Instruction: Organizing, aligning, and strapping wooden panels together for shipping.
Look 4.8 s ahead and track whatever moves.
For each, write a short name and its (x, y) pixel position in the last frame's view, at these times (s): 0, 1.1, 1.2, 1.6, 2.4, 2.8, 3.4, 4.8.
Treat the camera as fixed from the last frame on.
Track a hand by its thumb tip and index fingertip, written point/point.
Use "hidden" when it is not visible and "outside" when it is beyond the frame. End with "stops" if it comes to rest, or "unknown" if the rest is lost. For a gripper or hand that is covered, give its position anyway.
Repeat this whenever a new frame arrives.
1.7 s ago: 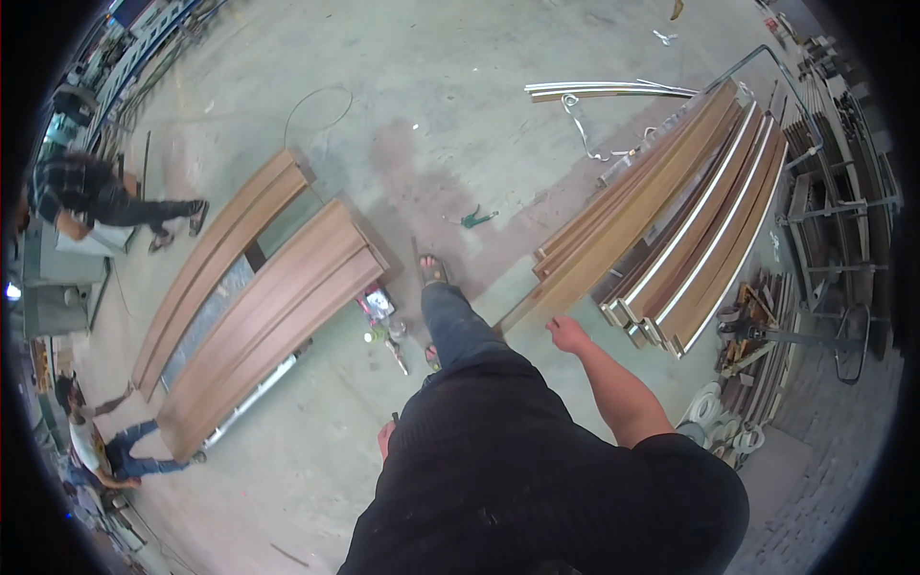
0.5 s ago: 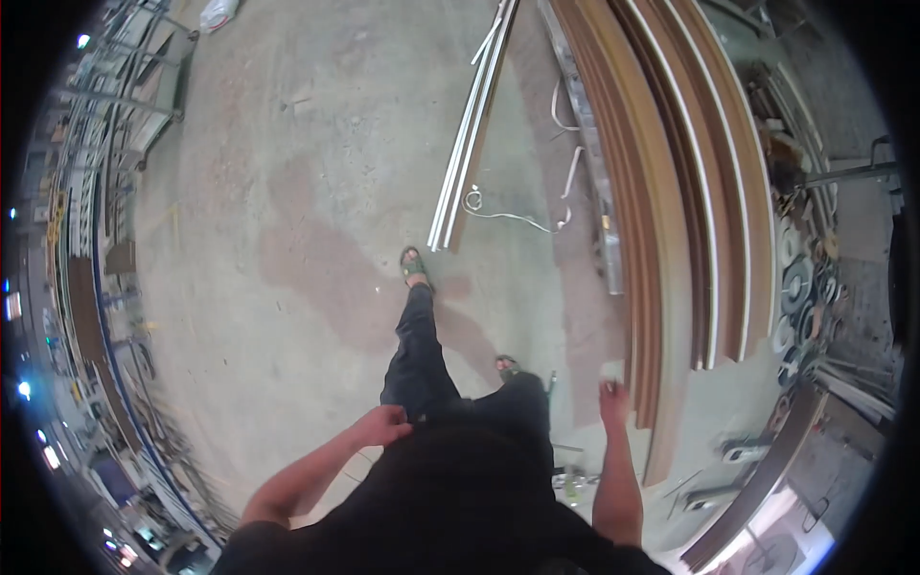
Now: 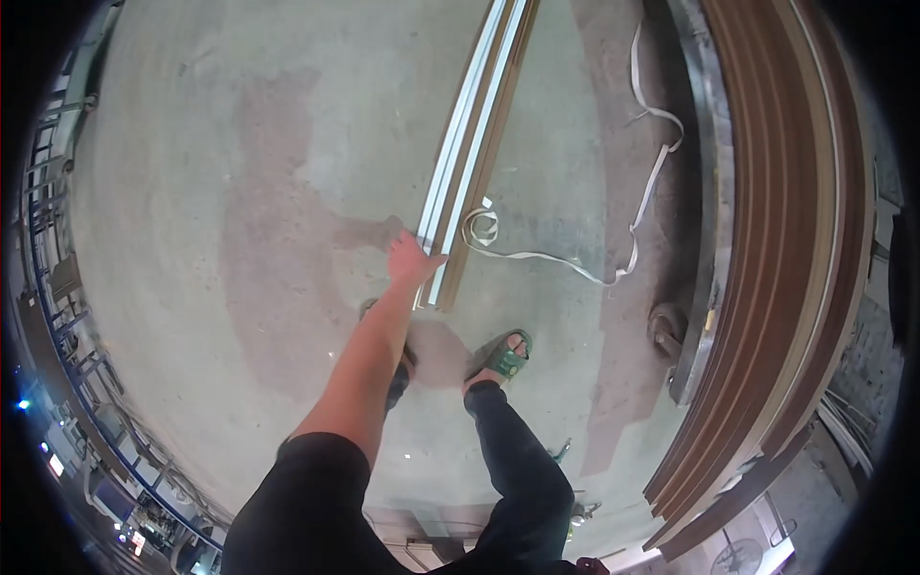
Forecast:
long wood-grain trim strips: (466, 129) (579, 124) (673, 88) outside outside outside outside (762, 559)
left hand: (440, 255)/(410, 237) (458, 443)/(446, 448) (477, 523)/(458, 527) outside outside unknown
right hand: (576, 561)/(576, 558) (541, 419)/(550, 400) (491, 415)/(522, 387) outside unknown

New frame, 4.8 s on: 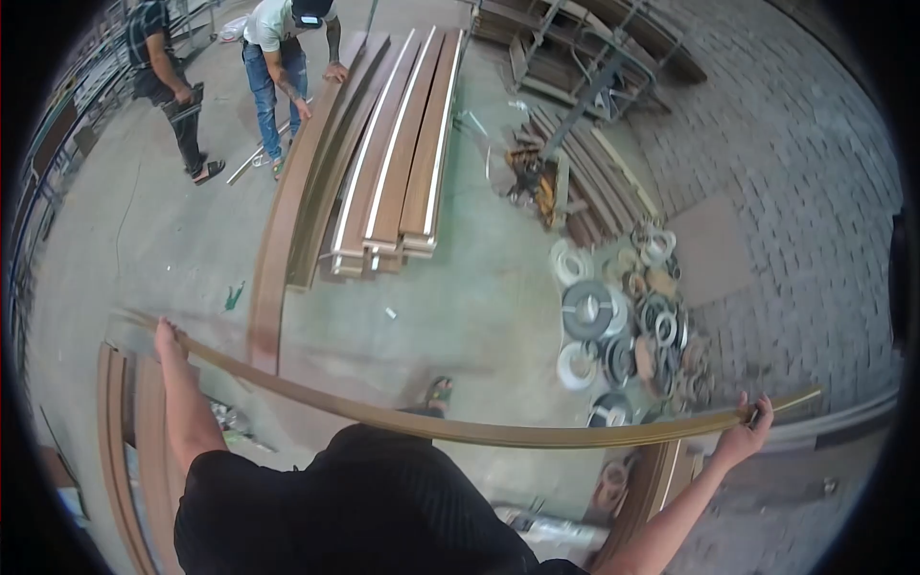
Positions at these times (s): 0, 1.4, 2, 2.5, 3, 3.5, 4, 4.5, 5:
long wood-grain trim strips: (438, 430) (470, 91) (468, 75) (461, 59) (455, 82) (456, 98) (442, 101) (443, 85) (443, 88)
small knife with tan handle: (752, 414) (483, 39) hidden hidden hidden hidden hidden hidden hidden
left hand: (160, 313)/(168, 318) (477, 317)/(476, 325) (476, 204)/(477, 211) (469, 122)/(474, 127) (449, 140)/(446, 144) (450, 110)/(454, 115) (428, 140)/(432, 148) stops
right hand: (748, 399)/(760, 401) (488, 41)/(480, 35) (470, 44)/(464, 40) (458, 37)/(456, 35) (455, 54)/(451, 52) (448, 58)/(451, 55) (449, 52)/(451, 53) (448, 53)/(455, 49) (447, 59)/(453, 53)

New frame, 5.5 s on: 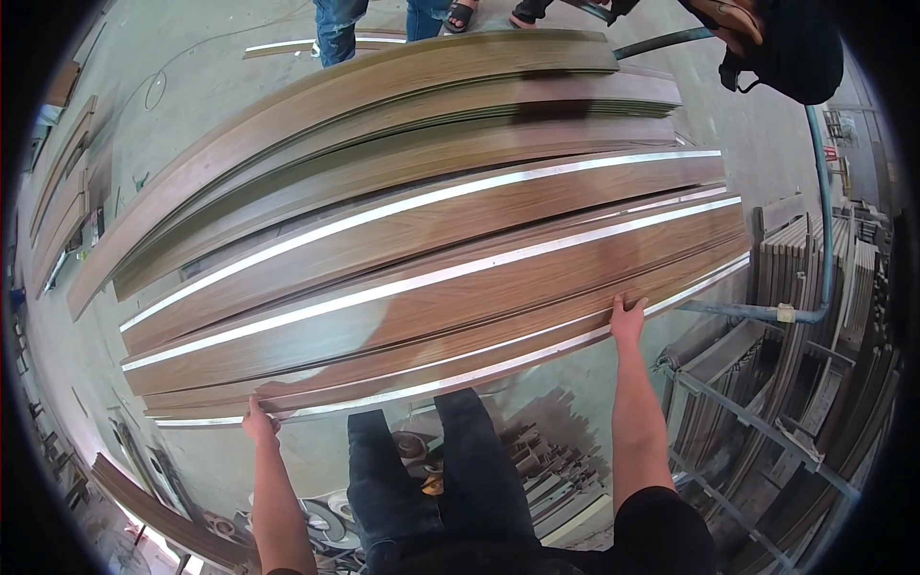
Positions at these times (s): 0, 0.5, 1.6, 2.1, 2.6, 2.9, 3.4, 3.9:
long wood-grain trim strips: (460, 354) (451, 357) (447, 415) (274, 398) (182, 404) (161, 365) (202, 393) (204, 386)
left hand: (252, 394)/(263, 406) (240, 397)/(248, 405) (192, 436)/(195, 431) (204, 403)/(220, 408) (141, 400)/(145, 399) (125, 364)/(126, 361) (130, 359)/(136, 358) (139, 364)/(137, 358)
right hand: (620, 297)/(650, 297) (627, 305)/(652, 301) (661, 300)/(663, 295) (350, 386)/(354, 362) (225, 393)/(230, 380) (229, 380)/(235, 366) (232, 388)/(242, 373) (247, 386)/(258, 367)

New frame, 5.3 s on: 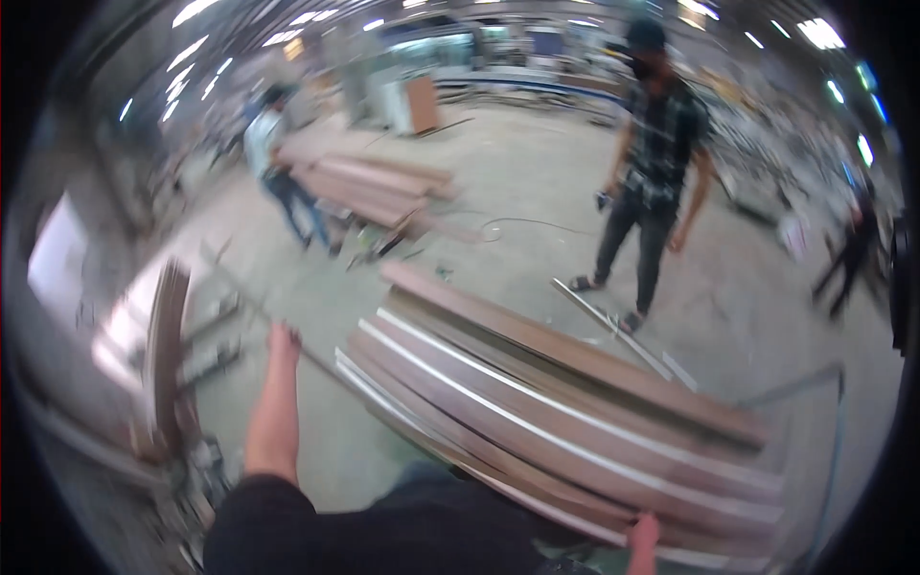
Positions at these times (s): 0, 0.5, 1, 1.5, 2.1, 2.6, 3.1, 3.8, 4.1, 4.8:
long wood-grain trim strips: (460, 460) (466, 416) (559, 468) (590, 486) (488, 459) (562, 450) (680, 495) (737, 508) (726, 509) (773, 495)
left hand: (282, 319)/(286, 321) (356, 343)/(359, 340) (322, 289)/(317, 277) (327, 281)/(329, 283) (315, 350)/(319, 356) (416, 360)/(417, 362) (604, 464)/(611, 436) (691, 500)/(683, 491) (675, 509)/(667, 498) (724, 506)/(731, 490)
right hand: (628, 525)/(635, 519) (660, 496)/(670, 478) (672, 521)/(677, 512) (700, 507)/(706, 502) (660, 508)/(664, 500) (691, 479)/(695, 469) (716, 508)/(714, 506) unknown

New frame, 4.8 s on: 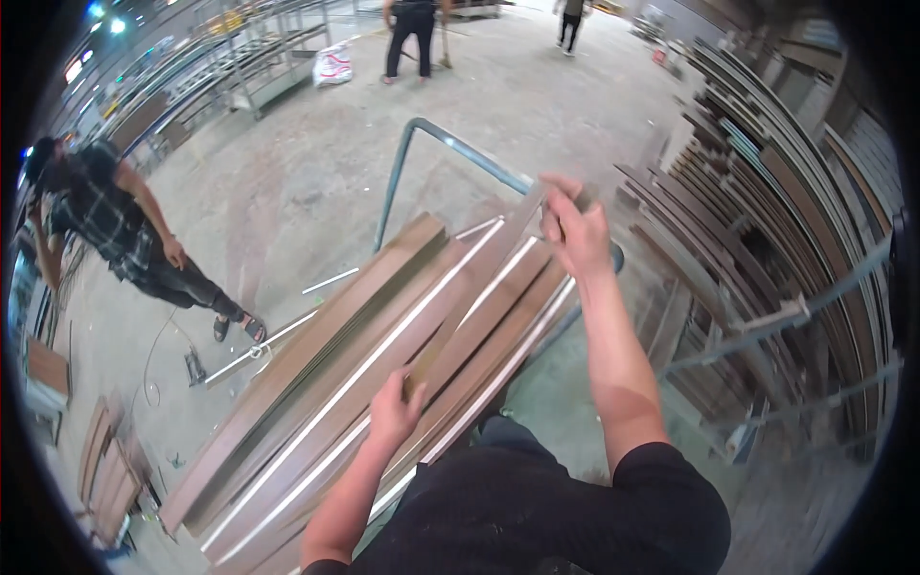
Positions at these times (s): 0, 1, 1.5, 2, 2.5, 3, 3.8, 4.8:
long wood-grain trim strips: (438, 342) (495, 177) (490, 189) (469, 194) (480, 215) (497, 240) (487, 273) (481, 295)
small knife with tan handle: hidden (534, 166) (521, 173) (508, 210) (503, 354) (503, 344) stops
white tape backing strip: hidden hidden hidden (480, 217) (498, 217) (506, 232) (481, 277) (440, 317)
left hand: (425, 388)/(410, 372) (501, 191)/(485, 185) (496, 202)/(481, 195) (477, 195)/(472, 183) (493, 220)/(479, 214) (506, 241)/(496, 234) (480, 265)/(484, 283) (472, 315)/(467, 309)
right hand: (556, 191)/(544, 184) (520, 165)/(519, 170) (514, 178)/(518, 179) (500, 212)/(501, 214) (512, 353)/(507, 350) (511, 348)/(507, 339) (529, 234)/(530, 235) (543, 235)/(546, 237)

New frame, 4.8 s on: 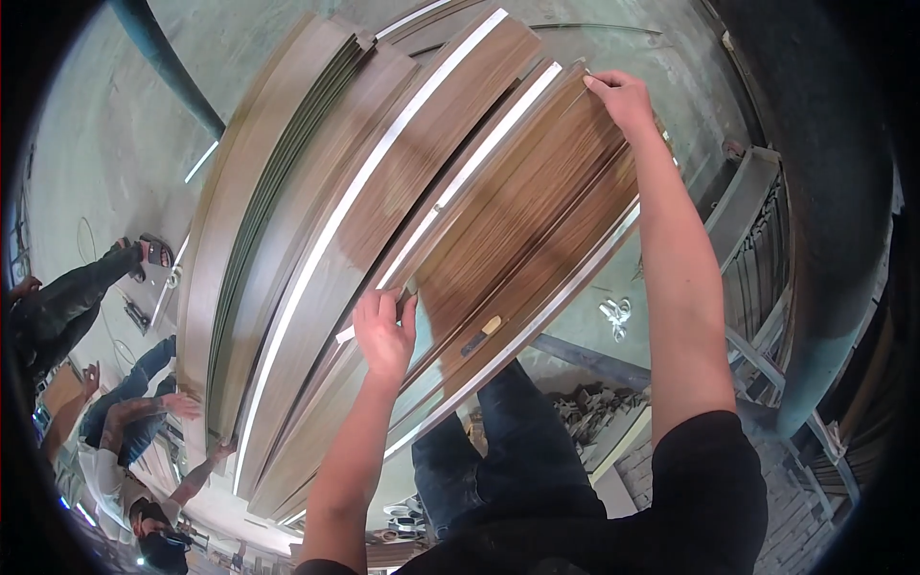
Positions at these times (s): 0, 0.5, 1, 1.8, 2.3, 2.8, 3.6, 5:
right hand: (587, 79)/(591, 79) (590, 81)/(594, 79) (590, 82)/(593, 78) (603, 96)/(604, 87) (594, 97)/(596, 94) (580, 78)/(586, 78) (592, 84)/(597, 74) (592, 89)/(604, 71)

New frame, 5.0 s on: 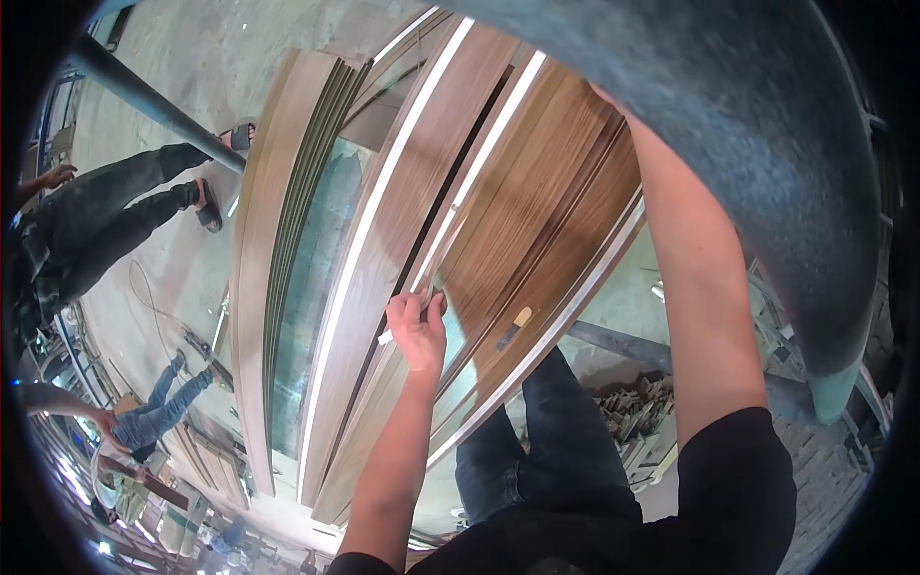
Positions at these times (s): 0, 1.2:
long wood-grain trim strips: (438, 263) (368, 394)
left hand: (435, 301)/(425, 298) (310, 522)/(308, 527)
right hand: (579, 62)/(588, 40) (496, 197)/(517, 133)

